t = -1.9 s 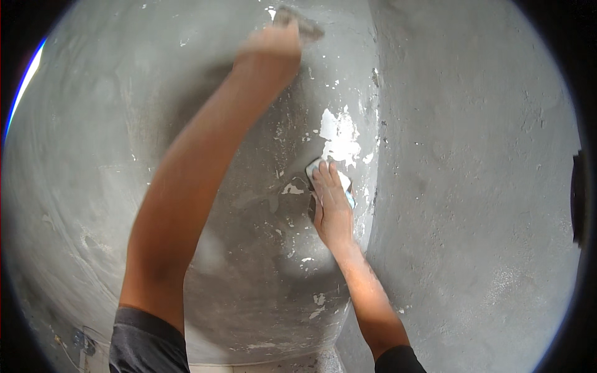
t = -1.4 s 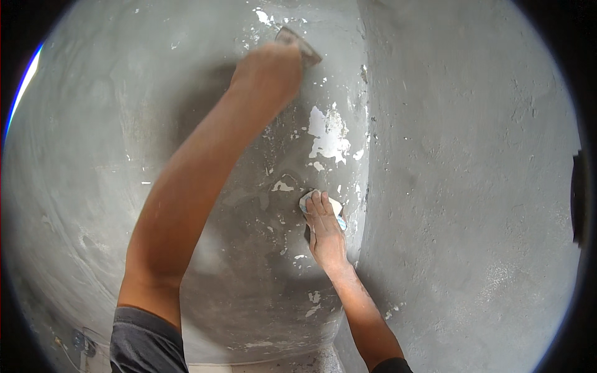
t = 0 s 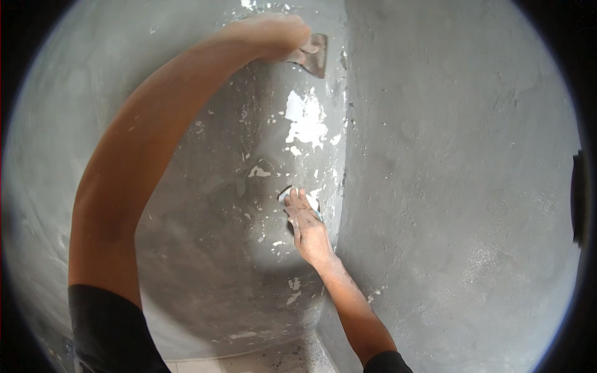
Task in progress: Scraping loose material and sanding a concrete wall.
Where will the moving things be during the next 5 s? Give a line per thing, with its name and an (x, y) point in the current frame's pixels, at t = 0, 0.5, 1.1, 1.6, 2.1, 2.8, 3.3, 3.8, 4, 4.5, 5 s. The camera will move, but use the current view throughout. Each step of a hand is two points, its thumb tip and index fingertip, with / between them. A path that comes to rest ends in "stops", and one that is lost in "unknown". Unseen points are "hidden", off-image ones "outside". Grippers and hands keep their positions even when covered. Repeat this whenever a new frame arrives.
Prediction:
metal scraper with yellow handle: (309, 54) (311, 52) (318, 135) (320, 195) (290, 213) (366, 143) (369, 144) (366, 98) (372, 130) (368, 63) (369, 41)
folded sandpaper with white and blue backing: (300, 203) (298, 211) outside (364, 141) (365, 90) (486, 38) (483, 33) (483, 36) (483, 38) stops
left hand: (305, 47)/(305, 37) (298, 45)/(306, 41) (327, 166)/(320, 159) (311, 210)/(317, 197) (280, 233)/(286, 207) (367, 161)/(359, 139) (372, 157)/(368, 131) (373, 122)/(367, 99) (374, 139)/(372, 115) (373, 87)/(370, 65) (378, 61)/(373, 44)
right hand: (296, 220)/(288, 200) (293, 226)/(287, 205) (399, 27)/outside (362, 155)/(354, 132) (372, 113)/(362, 90) (485, 46)/(460, 23) (480, 48)/(456, 23) unknown

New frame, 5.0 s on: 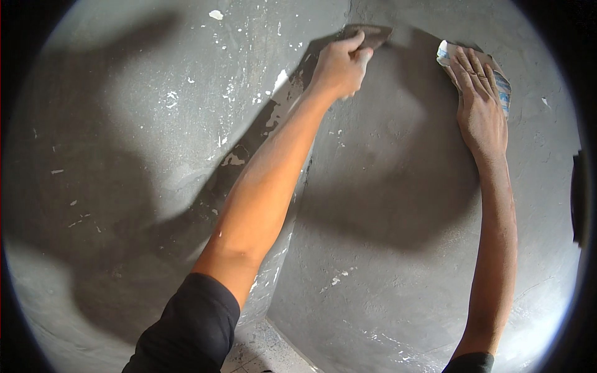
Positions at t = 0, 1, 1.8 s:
metal scraper with yellow handle: (366, 39) (354, 56) hidden
left hand: (371, 61)/(365, 42) (358, 77)/(352, 59) (356, 55)/(341, 44)

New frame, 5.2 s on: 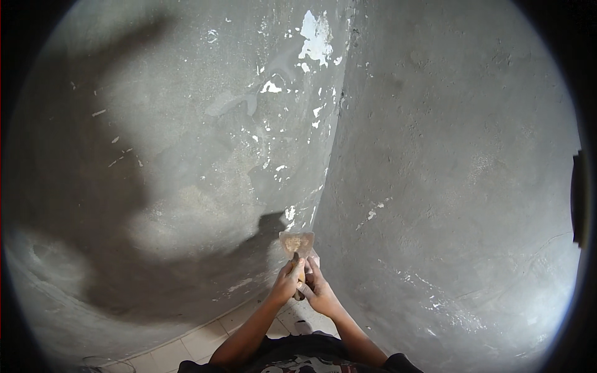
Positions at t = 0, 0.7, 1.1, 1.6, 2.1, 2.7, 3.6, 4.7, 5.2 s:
metal scraper with yellow handle: (298, 252) (409, 174) (348, 107) (352, 107) (351, 112) (349, 118) (289, 155) (280, 155) (292, 150)
folded sandpaper with white and blue backing: (313, 261) (255, 281) (261, 274) (248, 277) (249, 278) (235, 276) hidden hidden hidden
left hand: (299, 260)/(306, 264) (252, 282)/(248, 272) (254, 280)/(252, 268) (242, 277)/(240, 266) (244, 282)/(235, 260) (220, 267)/(225, 259) unknown
right hand: (296, 286)/(308, 259) (422, 197)/(423, 181) (368, 121)/(368, 121) (371, 121)/(368, 120) (371, 120)/(369, 121) (371, 124)/(371, 127) (292, 196)/(301, 163) (274, 186)/(294, 154) (286, 186)/(298, 156)

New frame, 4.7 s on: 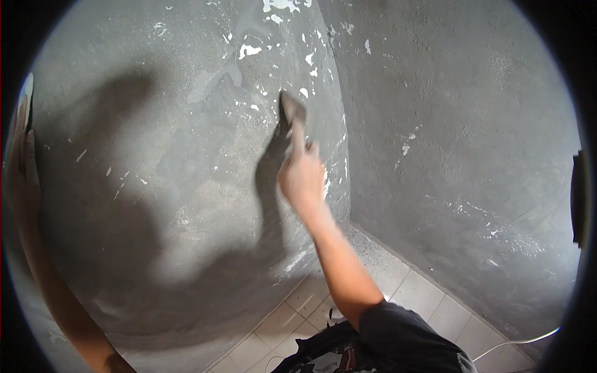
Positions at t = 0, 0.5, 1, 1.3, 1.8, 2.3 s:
metal scraper with yellow handle: (294, 114) (305, 104) (325, 55) (327, 46) (308, 39) (308, 37)
right hand: (300, 147)/(309, 107) (312, 143)/(313, 108) (322, 103)/(329, 63) (319, 95)/(325, 58) (310, 83)/(318, 45) (315, 70)/(317, 43)

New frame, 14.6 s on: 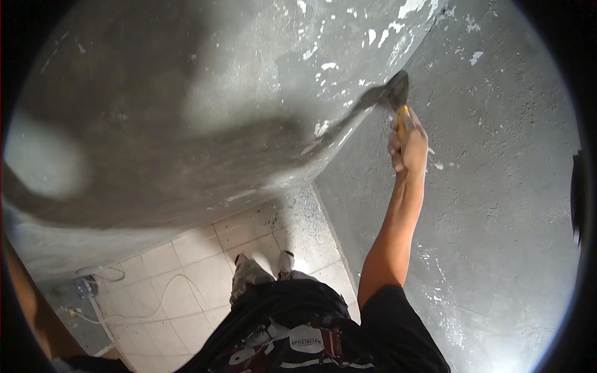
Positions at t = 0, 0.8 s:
metal scraper with yellow handle: (399, 98) (379, 75)
right hand: (409, 121)/(402, 114) (365, 92)/(379, 83)

